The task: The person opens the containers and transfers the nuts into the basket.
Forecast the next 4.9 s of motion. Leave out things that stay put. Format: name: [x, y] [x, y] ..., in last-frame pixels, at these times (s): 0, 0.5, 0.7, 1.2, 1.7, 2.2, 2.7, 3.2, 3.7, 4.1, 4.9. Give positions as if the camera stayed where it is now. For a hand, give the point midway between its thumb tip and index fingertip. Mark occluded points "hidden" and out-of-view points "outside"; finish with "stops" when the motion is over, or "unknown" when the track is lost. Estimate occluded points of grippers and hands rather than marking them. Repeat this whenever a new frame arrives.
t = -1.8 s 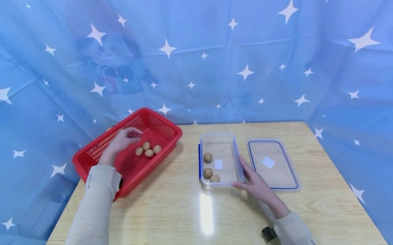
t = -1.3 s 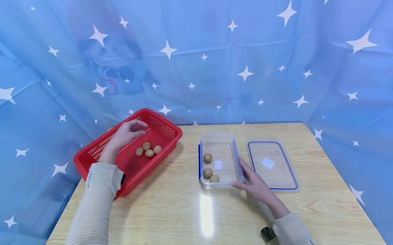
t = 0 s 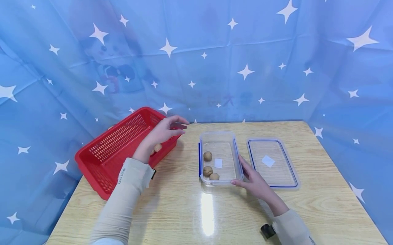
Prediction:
light brown walnut: [214, 177] [214, 177] [214, 177] [214, 177] [217, 177] [220, 177] [223, 169] [217, 153] [190, 125] [158, 111] [137, 128]
left hand: [191, 128] [207, 140] [213, 146] [226, 168] [224, 177] [226, 178] [232, 169] [224, 152] [195, 123] [164, 109] [140, 126]

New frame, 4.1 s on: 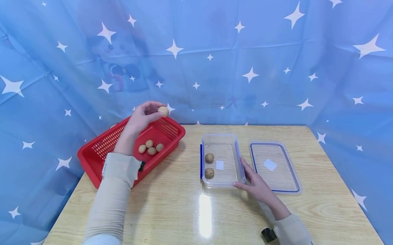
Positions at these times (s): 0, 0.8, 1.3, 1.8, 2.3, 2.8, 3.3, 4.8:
light brown walnut: [163, 111] [140, 127] [141, 141] stops
left hand: [168, 109] [143, 125] [146, 139] [147, 141] [146, 133] [155, 120] [175, 115] [231, 179]

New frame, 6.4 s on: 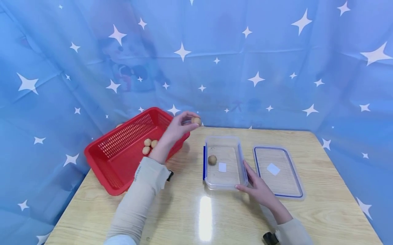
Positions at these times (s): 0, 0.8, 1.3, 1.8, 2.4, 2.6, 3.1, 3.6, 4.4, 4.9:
brown walnut: [196, 121] [136, 124] [136, 140] [143, 146] [146, 146] stops
brown walnut: [212, 160] [212, 160] [212, 160] [212, 160] [212, 160] [212, 160] [212, 160] [212, 160] [212, 160] [228, 164]
left hand: [204, 120] [142, 122] [141, 142] [147, 147] [146, 137] [148, 133] [157, 123] [177, 116] [224, 141] [236, 161]

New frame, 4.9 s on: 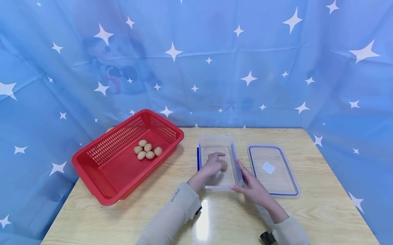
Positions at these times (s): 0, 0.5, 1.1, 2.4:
brown walnut: [223, 165] [231, 170] [231, 158] hidden
left hand: [231, 161] [238, 171] [238, 159] unknown

